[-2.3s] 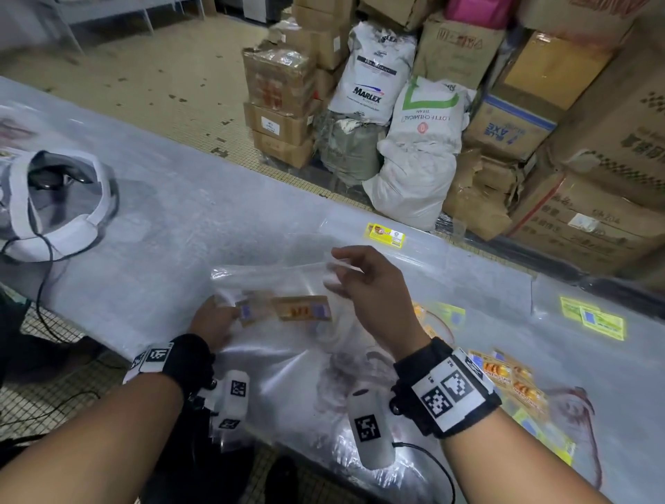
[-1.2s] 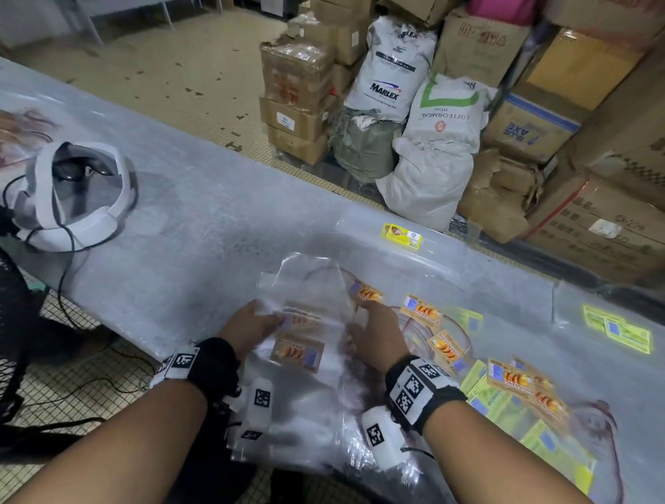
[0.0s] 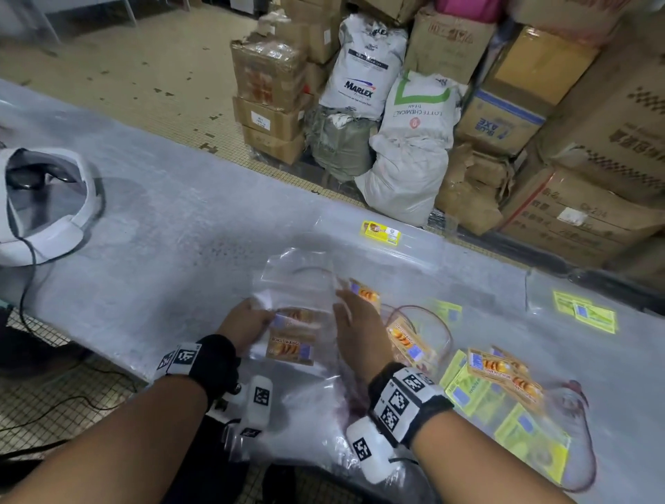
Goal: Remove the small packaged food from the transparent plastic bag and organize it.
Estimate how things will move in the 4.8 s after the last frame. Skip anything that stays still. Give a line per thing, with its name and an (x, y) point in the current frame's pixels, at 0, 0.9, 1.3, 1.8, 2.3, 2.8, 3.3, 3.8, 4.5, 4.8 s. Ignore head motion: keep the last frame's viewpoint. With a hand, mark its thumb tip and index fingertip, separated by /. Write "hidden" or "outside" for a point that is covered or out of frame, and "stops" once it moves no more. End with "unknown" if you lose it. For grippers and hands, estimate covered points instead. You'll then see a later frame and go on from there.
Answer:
stack of clear bags with orange labels: (293, 338) (311, 326) (299, 330) (314, 327) (329, 325) (338, 322) (364, 312) (396, 287) (431, 277) (441, 266)
left hand: (273, 315)/(262, 316) (302, 320)/(305, 314) (281, 316)/(274, 317) (293, 318)/(296, 316) (310, 298)/(308, 306) (322, 305)/(313, 294) (345, 290)/(353, 279) (381, 270)/(390, 261) (410, 261)/(419, 252) (418, 258)/(430, 246)
right hand: (337, 302)/(332, 290) (320, 324)/(306, 323) (372, 341)/(386, 319) (342, 325)/(338, 307) (307, 371)/(297, 343) (360, 319)/(369, 303) (399, 283)/(396, 295) (426, 281)/(424, 257) (455, 276)/(456, 271) (462, 283)/(464, 264)

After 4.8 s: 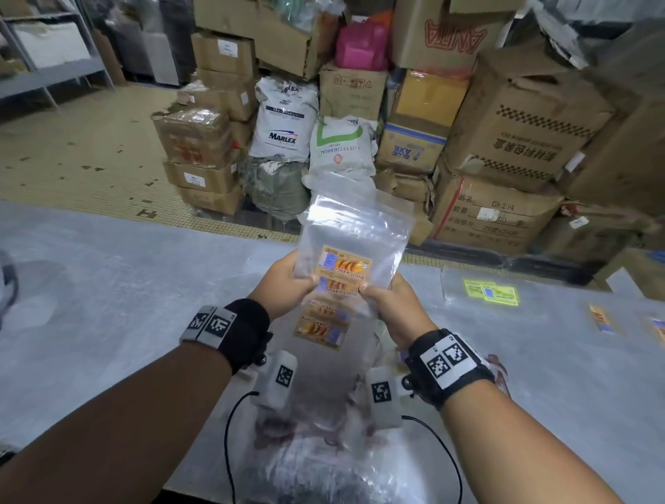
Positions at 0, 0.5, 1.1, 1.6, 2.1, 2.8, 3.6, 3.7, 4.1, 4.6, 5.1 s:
stack of clear bags with orange labels: (339, 279) (378, 271) (534, 306) (638, 357) outside (636, 372) (635, 374) (635, 375) (645, 377) (641, 373) (637, 370)
left hand: (316, 276)/(324, 264) (365, 255)/(364, 253) (525, 289)/(553, 284) (628, 338)/(631, 336) outside (602, 333)/(610, 328) (580, 336)/(586, 332) (578, 332)/(585, 330) (598, 338)/(602, 335) (590, 329)/(592, 325) (583, 321)/(587, 323)
right hand: (361, 290)/(360, 273) (402, 286)/(408, 286) (551, 335)/(569, 339) (662, 363)/outside outside outside outside outside outside outside outside

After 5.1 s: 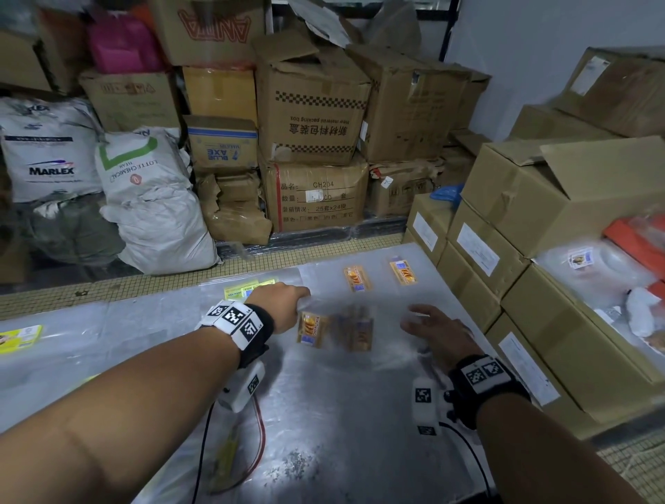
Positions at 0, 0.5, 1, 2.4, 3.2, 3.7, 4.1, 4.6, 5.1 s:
stack of clear bags with orange labels: (345, 331) (341, 324) (345, 324) (338, 318) (332, 324) (329, 316) (326, 309) (324, 313) (327, 300)
left hand: (291, 304)/(302, 303) (285, 301)/(304, 296) (298, 304)/(296, 296) (275, 291)/(305, 285) (273, 293)/(303, 293) (270, 289)/(296, 281) (260, 301)/(263, 278) (272, 300)/(267, 289) (270, 303)/(265, 289)
right hand: (404, 323)/(408, 309) (397, 316)/(400, 317) (398, 310)/(399, 313) (387, 323)/(396, 294) (372, 325)/(379, 307) (378, 304)/(377, 301) stops

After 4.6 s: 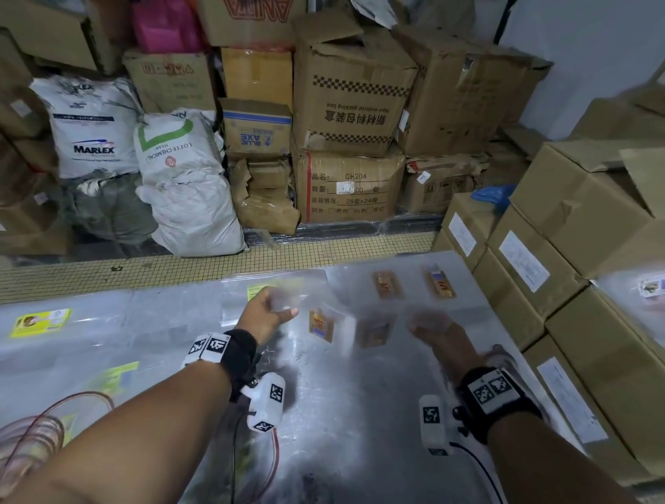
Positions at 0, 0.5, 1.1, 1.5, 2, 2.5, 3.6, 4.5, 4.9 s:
stack of clear bags with orange labels: (351, 327) (355, 313) (352, 319) (353, 320) (355, 322) (352, 308) (404, 279) (409, 288) (409, 291)
left hand: (296, 308)/(291, 296) (293, 311)/(289, 295) (287, 319)/(287, 297) (291, 310)/(288, 300) (294, 313)/(292, 311) (288, 295)/(291, 288) (350, 277)/(349, 274) (361, 280)/(347, 278) (355, 283)/(341, 278)
right hand: (411, 326)/(414, 319) (411, 326)/(416, 318) (407, 328)/(414, 317) (412, 322)/(419, 322) (409, 329)/(412, 328) (412, 312)/(417, 315) (455, 270)/(462, 272) (458, 276)/(464, 268) (460, 276)/(462, 272)

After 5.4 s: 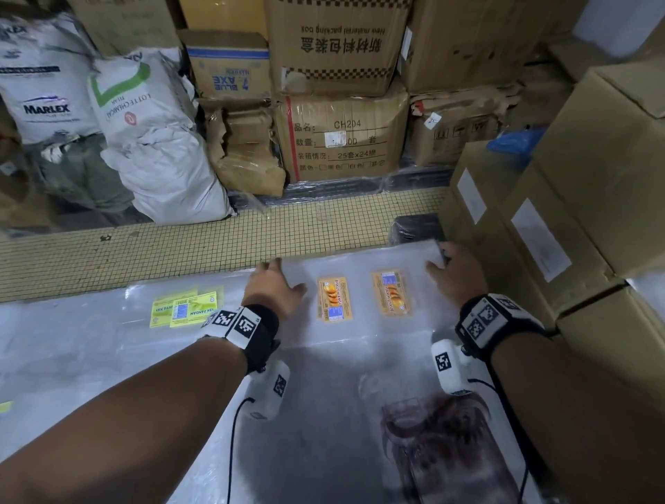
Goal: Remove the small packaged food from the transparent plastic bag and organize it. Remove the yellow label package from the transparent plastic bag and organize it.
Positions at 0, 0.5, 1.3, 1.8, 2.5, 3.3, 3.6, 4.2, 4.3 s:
left hand: (303, 282)/(274, 258) (337, 290)/(322, 241) (345, 281)/(332, 249) (345, 278)/(338, 252) (308, 283)/(273, 274) (307, 282)/(278, 246) (317, 307)/(309, 244) (315, 294)/(307, 255) (317, 295)/(308, 247)
right hand: (423, 263)/(437, 249) (379, 318)/(374, 249) (406, 337)/(387, 270) (400, 341)/(384, 271) (418, 259)/(446, 246) (422, 265)/(438, 244) (397, 293)/(400, 237) (402, 286)/(402, 232) (398, 281)/(400, 230)

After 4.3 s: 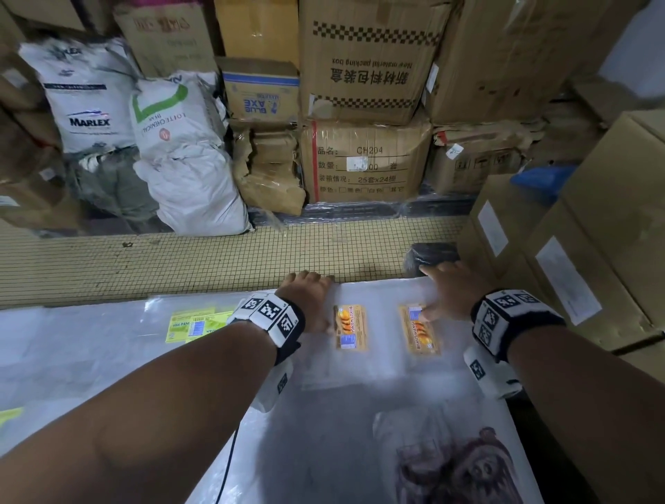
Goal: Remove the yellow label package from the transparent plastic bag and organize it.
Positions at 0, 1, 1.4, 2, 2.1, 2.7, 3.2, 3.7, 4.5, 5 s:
clear bag with orange label: hidden (96, 455) (96, 455) (96, 455) (96, 455) (39, 452) outside outside outside outside
left hand: (335, 323)/(328, 273) outside outside outside outside outside outside outside outside outside
right hand: (419, 314)/(422, 262) (39, 395)/(74, 354) outside outside/(57, 391) (8, 461)/(56, 401) outside outside (41, 494)/(74, 435) outside (34, 469)/(58, 425)

